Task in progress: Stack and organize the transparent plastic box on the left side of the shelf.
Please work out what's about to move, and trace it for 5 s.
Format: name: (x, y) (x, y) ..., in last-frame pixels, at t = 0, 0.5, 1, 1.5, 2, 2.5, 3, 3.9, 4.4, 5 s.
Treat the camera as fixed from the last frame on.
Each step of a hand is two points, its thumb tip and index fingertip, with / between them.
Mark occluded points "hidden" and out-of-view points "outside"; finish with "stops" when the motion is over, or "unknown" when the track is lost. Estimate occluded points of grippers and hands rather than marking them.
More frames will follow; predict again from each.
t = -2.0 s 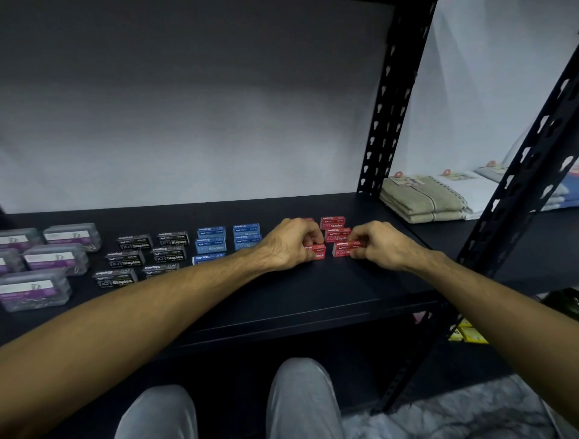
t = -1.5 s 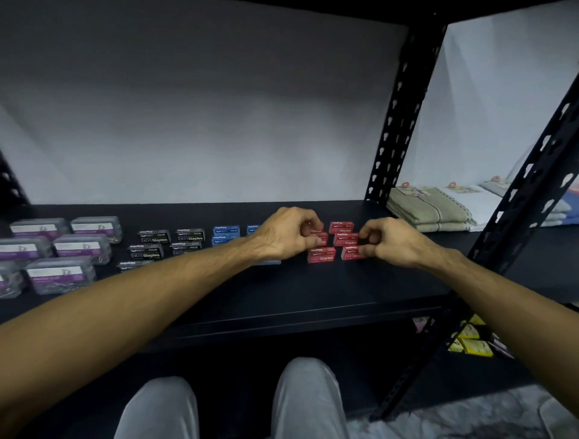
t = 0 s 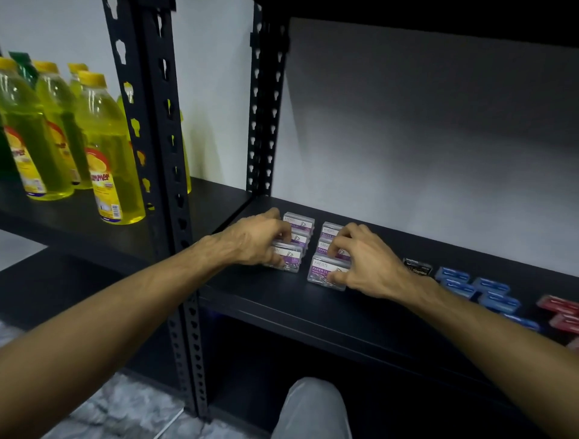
left hand: (285, 261)/(285, 242) (287, 257)/(296, 211) (294, 257)/(301, 221) (287, 264)/(296, 241) (290, 264)/(297, 239) (296, 265)/(301, 238) (300, 266)/(308, 231) (304, 220)/(308, 220) (305, 228)/(310, 228) (294, 266)/(307, 224)
right hand: (326, 275)/(329, 252) (324, 274)/(328, 230) (326, 271)/(328, 231) (325, 270)/(324, 235) (321, 273)/(319, 237) (323, 273)/(322, 238) (327, 276)/(328, 238) (341, 228)/(330, 221) (345, 234)/(329, 233) (330, 276)/(328, 228)

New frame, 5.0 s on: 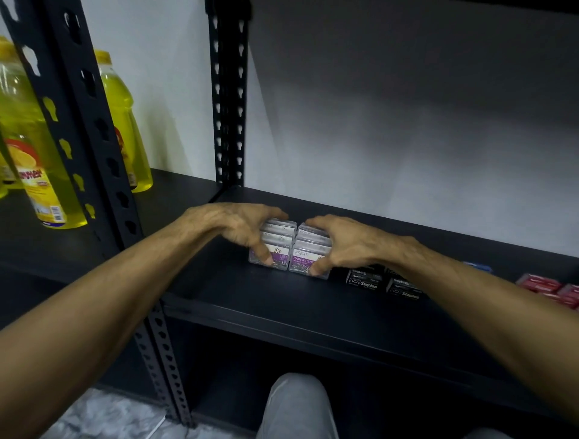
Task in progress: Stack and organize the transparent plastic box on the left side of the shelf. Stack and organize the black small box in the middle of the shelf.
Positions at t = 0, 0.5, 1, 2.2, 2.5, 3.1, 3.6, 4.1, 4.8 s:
clear paper clip box with purple label: (270, 256) (271, 254) (272, 253) (332, 263) stops
clear paper clip box with purple label: (276, 237) (277, 236) (278, 235) (292, 237) stops
clear paper clip box with purple label: (313, 243) (313, 242) (313, 241) (323, 244) stops
left hand: (270, 264)/(284, 216) (273, 261)/(287, 215) (274, 259)/(287, 214) (388, 275)/(392, 256) (370, 283)/(369, 269) (369, 281)/(370, 275) (375, 278)/(375, 274) (374, 278)/(375, 274) (386, 274)/(377, 259)
right hand: (310, 271)/(306, 219) (311, 267)/(303, 220) (313, 268)/(303, 220) (409, 287)/(402, 270) (409, 290)/(403, 275) (407, 285)/(403, 277) (406, 284)/(402, 279) (406, 283)/(402, 279) (406, 280)/(404, 270)

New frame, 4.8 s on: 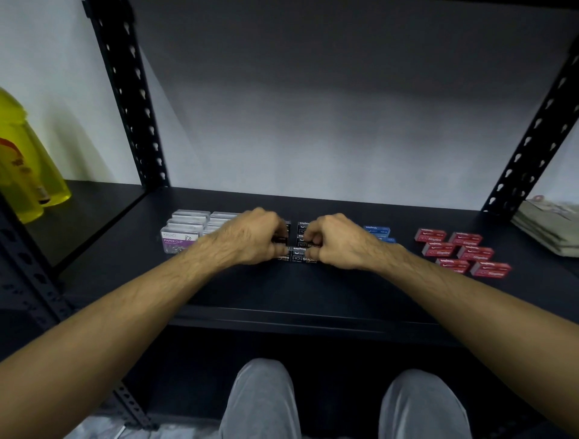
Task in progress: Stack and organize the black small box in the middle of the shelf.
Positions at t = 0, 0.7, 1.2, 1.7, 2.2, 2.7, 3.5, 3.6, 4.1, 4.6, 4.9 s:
left hand: (288, 246)/(283, 235) (280, 231)/(281, 236) (282, 236)/(283, 242) (284, 236)/(287, 243) (285, 251)/(284, 242) (278, 252)/(287, 241) (278, 248)/(286, 238) (278, 249)/(286, 239) (280, 249)/(288, 238) (284, 252)/(287, 238) (292, 225)/(283, 221)
right hand: (305, 249)/(306, 241) (314, 229)/(308, 242) (308, 235)/(300, 242) (308, 235)/(296, 240) (302, 258)/(296, 235) (306, 257)/(299, 246) (308, 255)/(304, 248) (309, 255)/(304, 247) (309, 255)/(304, 247) (309, 257)/(304, 245) (306, 249)/(310, 227)

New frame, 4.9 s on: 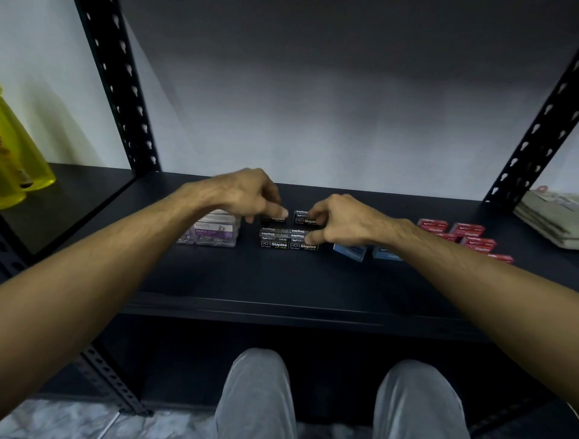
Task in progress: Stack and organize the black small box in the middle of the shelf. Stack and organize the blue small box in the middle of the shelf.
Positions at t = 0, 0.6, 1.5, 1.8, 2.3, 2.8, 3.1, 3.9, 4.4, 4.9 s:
small black staple box: (306, 217) (304, 215) (301, 225) (301, 227) (302, 227) (303, 227) (303, 227) (298, 227) stops
left hand: (288, 214)/(279, 209) (278, 209)/(282, 207) (279, 220)/(285, 222) (277, 221)/(284, 223) (281, 218)/(284, 227) (278, 248)/(284, 229) (280, 244)/(284, 230) (294, 233)/(288, 211) (349, 235)/(353, 218) (355, 251)/(353, 244)
right hand: (303, 239)/(308, 216) (304, 213)/(299, 206) (303, 219)/(290, 220) (307, 220)/(291, 220) (303, 219)/(291, 223) (300, 249)/(292, 227) (300, 249)/(294, 231) (300, 234)/(301, 209) (382, 225)/(372, 213) (395, 254)/(384, 237)

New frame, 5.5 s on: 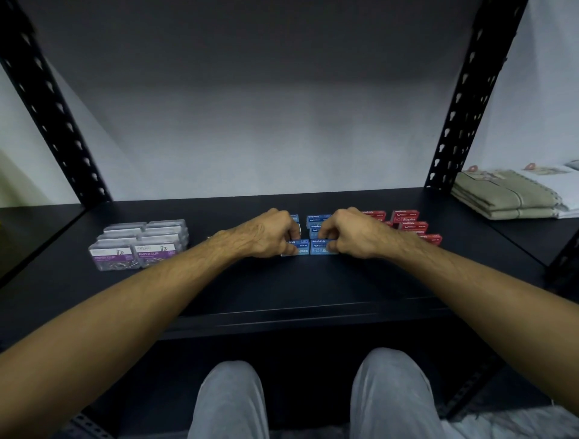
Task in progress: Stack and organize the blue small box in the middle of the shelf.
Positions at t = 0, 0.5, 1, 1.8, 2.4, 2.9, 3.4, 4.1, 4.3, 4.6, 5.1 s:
small blue staple box: (288, 230) (288, 230) (288, 230) (289, 230) (290, 232) (294, 236) stops
left hand: (299, 249)/(297, 244) (299, 248)/(298, 242) (289, 214)/(287, 217) (289, 230)/(286, 225) (288, 235)/(292, 223) (285, 235)/(293, 231) (295, 229)/(297, 232) (298, 249)/(300, 238) (299, 249)/(300, 239) (298, 250)/(300, 239) (284, 200)/(284, 202)
right hand: (326, 245)/(318, 234) (324, 244)/(316, 233) (324, 223)/(321, 219) (326, 223)/(322, 220) (325, 227)/(318, 224) (323, 231)/(315, 228) (323, 229)/(315, 227) (321, 251)/(312, 235) (321, 250)/(313, 238) (320, 249)/(313, 237) (323, 211)/(319, 200)

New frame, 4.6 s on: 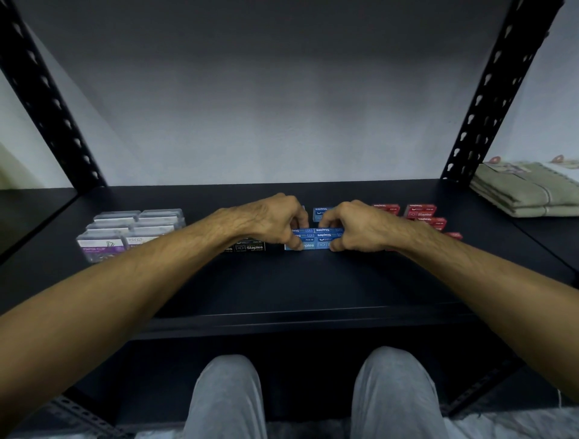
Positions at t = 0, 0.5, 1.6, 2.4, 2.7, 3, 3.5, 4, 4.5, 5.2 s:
small blue staple box: (298, 211) (298, 211) (295, 212) (299, 224) stops
small blue staple box: (321, 214) (321, 214) (325, 215) (326, 224) stops
left hand: (304, 246)/(306, 234) (289, 190)/(289, 192) (289, 216)/(294, 206) (295, 221)/(301, 218) (295, 216)/(301, 224) (299, 216)/(303, 217) (298, 244)/(309, 220) (291, 246)/(309, 228) stops
right hand: (327, 246)/(320, 232) (332, 203)/(328, 191) (328, 211)/(321, 209) (328, 219)/(318, 221) (329, 220)/(319, 222) (319, 224)/(316, 210) (332, 248)/(317, 218) (332, 248)/(318, 221) stops

